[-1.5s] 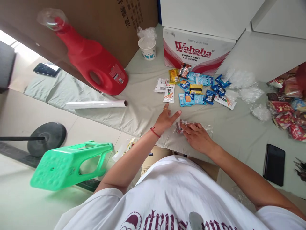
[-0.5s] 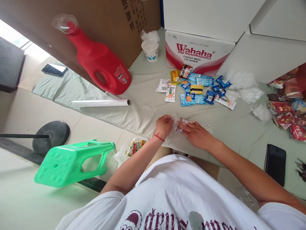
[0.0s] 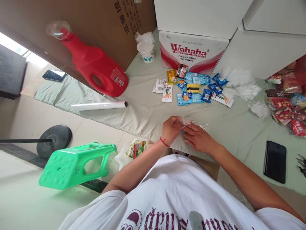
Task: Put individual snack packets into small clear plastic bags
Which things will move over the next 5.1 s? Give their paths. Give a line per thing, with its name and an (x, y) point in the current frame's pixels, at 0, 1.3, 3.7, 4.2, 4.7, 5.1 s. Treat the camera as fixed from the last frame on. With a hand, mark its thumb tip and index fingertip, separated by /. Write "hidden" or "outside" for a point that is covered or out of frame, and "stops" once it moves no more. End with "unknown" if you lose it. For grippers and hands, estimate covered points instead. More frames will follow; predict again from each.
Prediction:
dark red snack packet in clear bag: (185, 124) (180, 125) hidden (287, 124) stops
small clear plastic bag: (229, 93) (229, 93) (229, 93) (229, 93) (233, 97) (237, 100)
left hand: (180, 122)/(182, 120) (176, 132)/(177, 124) (153, 122)/(155, 121) stops
right hand: (185, 141)/(182, 137) (182, 119)/(182, 122) unknown

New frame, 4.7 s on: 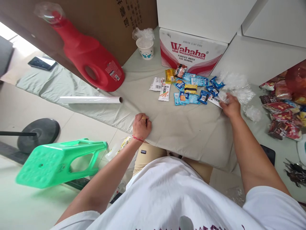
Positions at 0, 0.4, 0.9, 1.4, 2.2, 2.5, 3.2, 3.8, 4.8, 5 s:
small clear plastic bag: (228, 99) (232, 103) (197, 109) (195, 112) (198, 106) (196, 107) (197, 110) (202, 111) (202, 107) (201, 105)
left hand: (148, 121)/(149, 120) (147, 121)/(149, 121) (194, 115)/(191, 113) (193, 112)/(189, 112) (182, 102)/(185, 99) (194, 115)/(191, 114) (196, 119)/(194, 117) (188, 113)/(186, 112) (180, 96)/(178, 98) (159, 49)/(150, 40)

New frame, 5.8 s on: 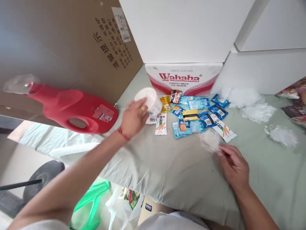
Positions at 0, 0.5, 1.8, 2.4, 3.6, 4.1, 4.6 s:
small clear plastic bag: (211, 141) hidden hidden hidden (220, 149) stops
white paper cup with blue pattern: (149, 103) (223, 162) (226, 160) (248, 179) hidden hidden hidden
wad of clear plastic bags: (148, 100) (222, 160) (210, 161) (221, 173) outside (294, 126) (282, 101)
left hand: (149, 112)/(149, 110) (219, 180)/(225, 176) (215, 164)/(217, 150) (234, 185)/(223, 161) (214, 184)/(207, 154) (166, 171)/(167, 167) (209, 163)/(214, 145)
right hand: (218, 154)/(217, 147) (242, 161)/(225, 138) (230, 160)/(222, 142) (251, 173)/(225, 141) (298, 169)/outside unknown

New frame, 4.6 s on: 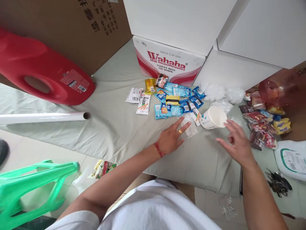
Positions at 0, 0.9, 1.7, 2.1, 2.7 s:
small clear plastic bag: (190, 127) (187, 125) (177, 142) (181, 150) (182, 147)
left hand: (180, 140)/(186, 126) (184, 133)/(183, 135) (177, 132)/(182, 136) (176, 145)/(180, 144) (175, 137)/(172, 140)
right hand: (219, 136)/(222, 124) (264, 113)/(260, 107) (205, 142)/(204, 136) (192, 143)/(188, 139) (199, 150)/(198, 143)

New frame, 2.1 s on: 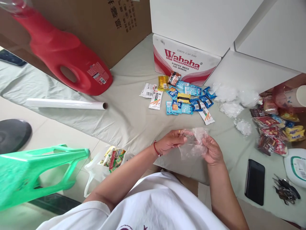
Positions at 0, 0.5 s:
left hand: (188, 138)/(190, 138) (186, 130)/(182, 134)
right hand: (202, 139)/(197, 135) (207, 145)/(206, 140)

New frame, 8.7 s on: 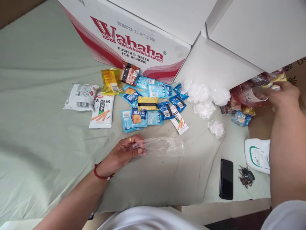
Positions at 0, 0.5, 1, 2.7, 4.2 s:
blue snack packet in clear bag: (240, 118) (240, 118) (240, 119) (257, 120) (253, 82)

